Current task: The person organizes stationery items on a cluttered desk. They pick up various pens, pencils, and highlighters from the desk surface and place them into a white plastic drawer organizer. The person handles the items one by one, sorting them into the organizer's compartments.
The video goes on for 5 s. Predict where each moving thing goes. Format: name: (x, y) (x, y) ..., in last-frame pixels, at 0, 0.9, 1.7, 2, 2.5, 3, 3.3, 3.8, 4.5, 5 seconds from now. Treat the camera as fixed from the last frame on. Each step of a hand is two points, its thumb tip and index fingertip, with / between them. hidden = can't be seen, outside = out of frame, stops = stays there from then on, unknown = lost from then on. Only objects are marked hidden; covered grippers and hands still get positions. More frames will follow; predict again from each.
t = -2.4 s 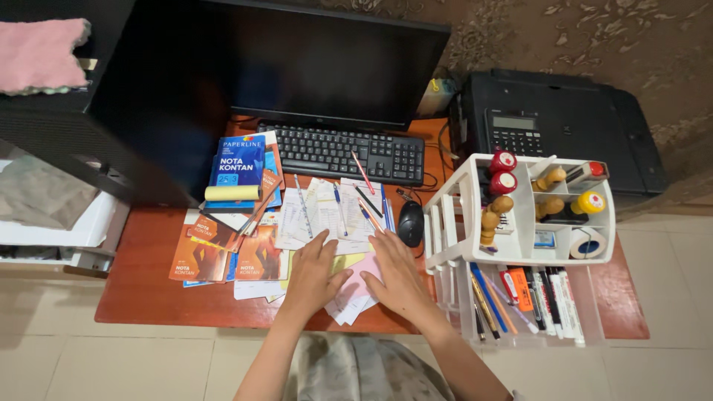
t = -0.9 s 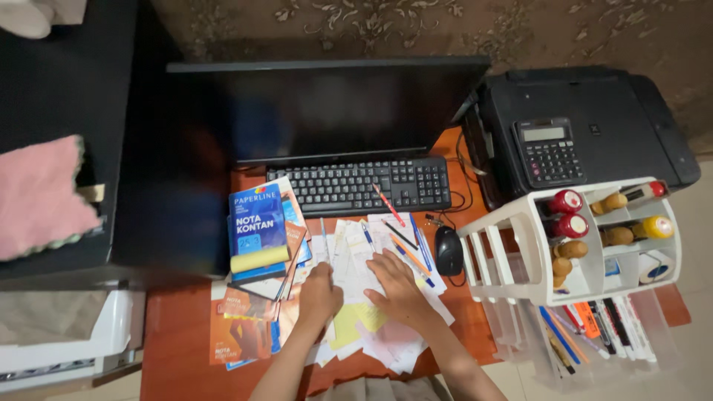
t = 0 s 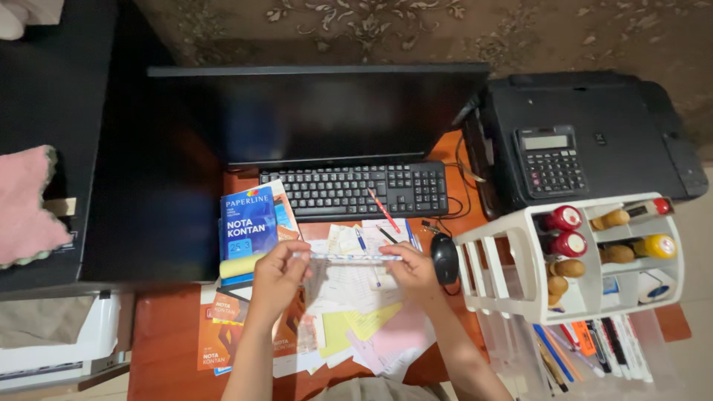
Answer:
white patterned pencil: (348, 257) (380, 292) (417, 360) (477, 386) (554, 370) (601, 360) (598, 333) (610, 330) (581, 342) (577, 343)
left hand: (307, 256)/(309, 250) (365, 281)/(351, 248) (408, 354)/(380, 307) (459, 366)/(439, 310) (540, 359)/(522, 299) (603, 379)/(602, 334) (615, 392)/(616, 377) (602, 379)/(599, 367) (570, 349)/(567, 338) (557, 344)/(555, 335)
right hand: (391, 262)/(382, 252) (404, 339)/(392, 327) outside/(436, 377) outside outside outside/(601, 369) (614, 396)/(605, 360) (605, 373)/(596, 359) (628, 378)/(624, 367) (638, 379)/(639, 375)

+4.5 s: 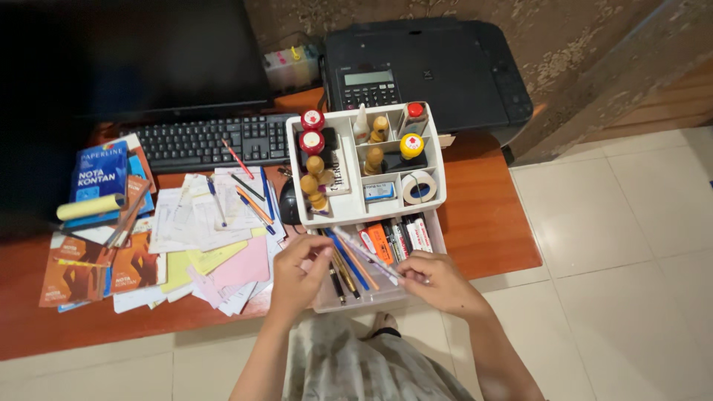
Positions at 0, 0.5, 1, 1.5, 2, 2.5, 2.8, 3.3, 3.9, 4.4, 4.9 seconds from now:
clear pen with blue cap and grip: (255, 213) (255, 213) (255, 213) (255, 213) (255, 213) (255, 213) (255, 213) (255, 213) (255, 213) (255, 213) (246, 232)
solid blue pen: (267, 194) (267, 194) (267, 194) (267, 194) (267, 194) (267, 194) (267, 194) (267, 194) (267, 194) (267, 194) (250, 204)
left hand: (328, 251)/(329, 242) (320, 248)/(320, 240) (324, 242)/(322, 236) (324, 243)/(320, 235) (282, 256)/(277, 245) (197, 271)/(186, 257) (184, 267)/(175, 252) (201, 262)/(196, 245) (234, 241)/(233, 227) (266, 215)/(271, 198) (249, 229)/(256, 212)
right hand: (401, 283)/(400, 274) (413, 284)/(417, 282) (394, 274)/(397, 276) (402, 258)/(400, 241) (355, 279)/(347, 247) (253, 284)/(248, 247) (218, 283)/(219, 247) (224, 274)/(231, 239) (249, 261)/(256, 235) (279, 243)/(285, 228) (281, 222)/(278, 213)

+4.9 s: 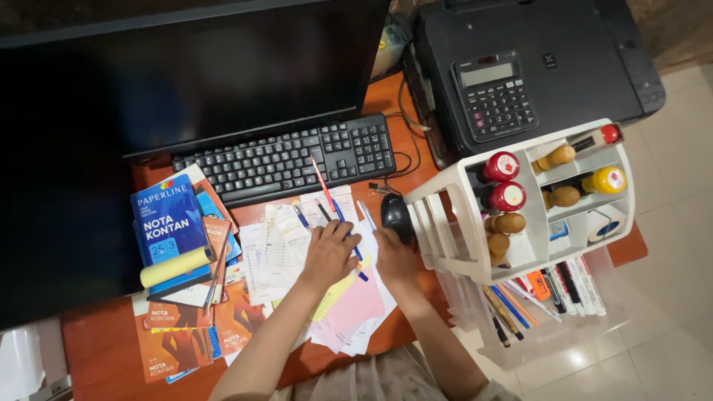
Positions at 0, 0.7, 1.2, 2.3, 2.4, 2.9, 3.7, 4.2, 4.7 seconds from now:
clear pen with blue grip: (304, 222) (304, 222) (304, 222) (286, 269) (288, 271) (332, 289) (455, 331) (503, 308) (558, 298)
clear pen with blue cap and grip: (354, 265) (332, 281) (315, 284) stops
solid blue pen: (346, 231) (327, 246) (334, 257) (337, 274) stops
black pencil: (325, 214) (304, 232) (301, 259) stops
pinkish red pen: (323, 186) (323, 186) (323, 186) (314, 253) (314, 256) (322, 256) stops
light blue pen: (367, 217) (361, 212) (318, 274) stops
left hand: (354, 260)/(358, 239) (335, 277)/(339, 254) (282, 269)/(271, 258) (297, 303)/(284, 310) (294, 303)/(287, 309) (337, 332)/(338, 331) (468, 380)/(463, 370) (513, 364)/(513, 348) (566, 338)/(558, 324)
right hand: (383, 244)/(377, 234) (361, 220)/(364, 216) (318, 238)/(317, 224) (333, 272)/(328, 257) (335, 273)/(331, 259) (344, 303)/(335, 283) (471, 355)/(468, 333) (519, 334)/(522, 315) (583, 319)/(578, 303)

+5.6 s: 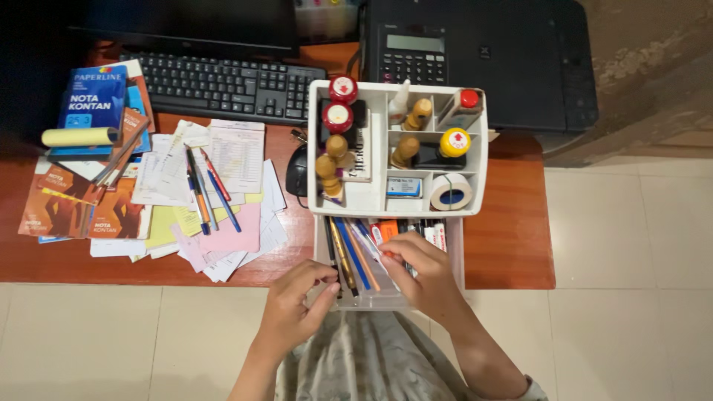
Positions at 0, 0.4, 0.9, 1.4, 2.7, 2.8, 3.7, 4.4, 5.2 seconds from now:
clear pen with blue cap and grip: (197, 204) (197, 204) (197, 204) (197, 204) (199, 202) (200, 202) (200, 185) (244, 210) (309, 241)
left hand: (335, 286)/(332, 275) (278, 271)/(274, 261) (165, 245)/(162, 231) (156, 232)/(154, 220) (192, 198)/(190, 180) (192, 198)/(192, 182) (193, 193)/(205, 182) (231, 206)/(240, 193) (286, 250)/(292, 224)
right hand: (384, 259)/(384, 247) (305, 286)/(299, 269) (173, 262)/(174, 234) (177, 236)/(182, 214) (204, 233)/(211, 210) (210, 228)/(213, 212) (198, 213)/(206, 204) (236, 260)/(243, 225) (307, 294)/(313, 259)

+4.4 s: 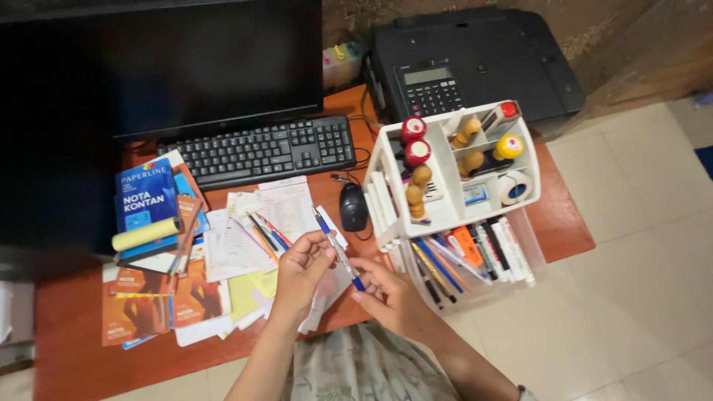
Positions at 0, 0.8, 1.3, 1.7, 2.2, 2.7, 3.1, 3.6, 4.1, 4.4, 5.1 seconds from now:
clear pen with blue cap and grip: (340, 252) (407, 262) (440, 266) (458, 260) (466, 258) (463, 254) (463, 258) stops
left hand: (332, 251)/(334, 237) (399, 274)/(395, 250) (428, 281)/(425, 251) (462, 287)/(452, 257) (496, 287)/(483, 267) (466, 285)/(457, 270) (428, 293)/(418, 281) (331, 314)/(316, 296) (291, 302)/(277, 283) (292, 292)/(279, 273) (294, 268)/(279, 250)
right hand: (358, 296)/(353, 263) (429, 308)/(422, 275) (464, 302)/(456, 276) (500, 296)/(488, 265) (515, 270)/(509, 261) (503, 282)/(502, 272) (472, 295)/(467, 281) (368, 325)/(360, 301) (320, 309)/(313, 283) (319, 299)/(314, 270) (319, 290)/(313, 259)

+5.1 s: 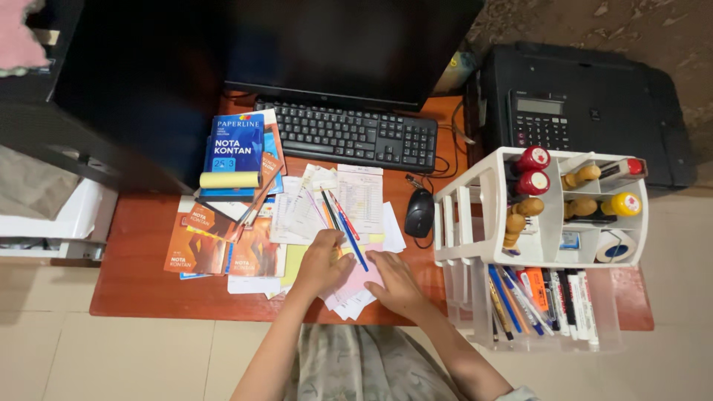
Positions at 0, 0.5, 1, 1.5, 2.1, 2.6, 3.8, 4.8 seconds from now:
solid blue pen: (353, 243) (350, 243) (343, 235) (362, 222) (400, 242) (457, 278) (515, 290) (556, 303)
left hand: (351, 256)/(341, 234) (339, 240)/(334, 219) (334, 229)/(332, 214) (356, 236)/(366, 220) (397, 257)/(406, 227) (460, 318)/(461, 274) (512, 342)/(519, 306) (582, 356)/(577, 330)
right hand: (368, 285)/(369, 253) (363, 273)/(357, 248) (353, 268)/(353, 247) (367, 264)/(366, 245) (403, 299)/(397, 283) (460, 338)/(455, 325) (503, 354)/(501, 340) (580, 351)/(570, 344)

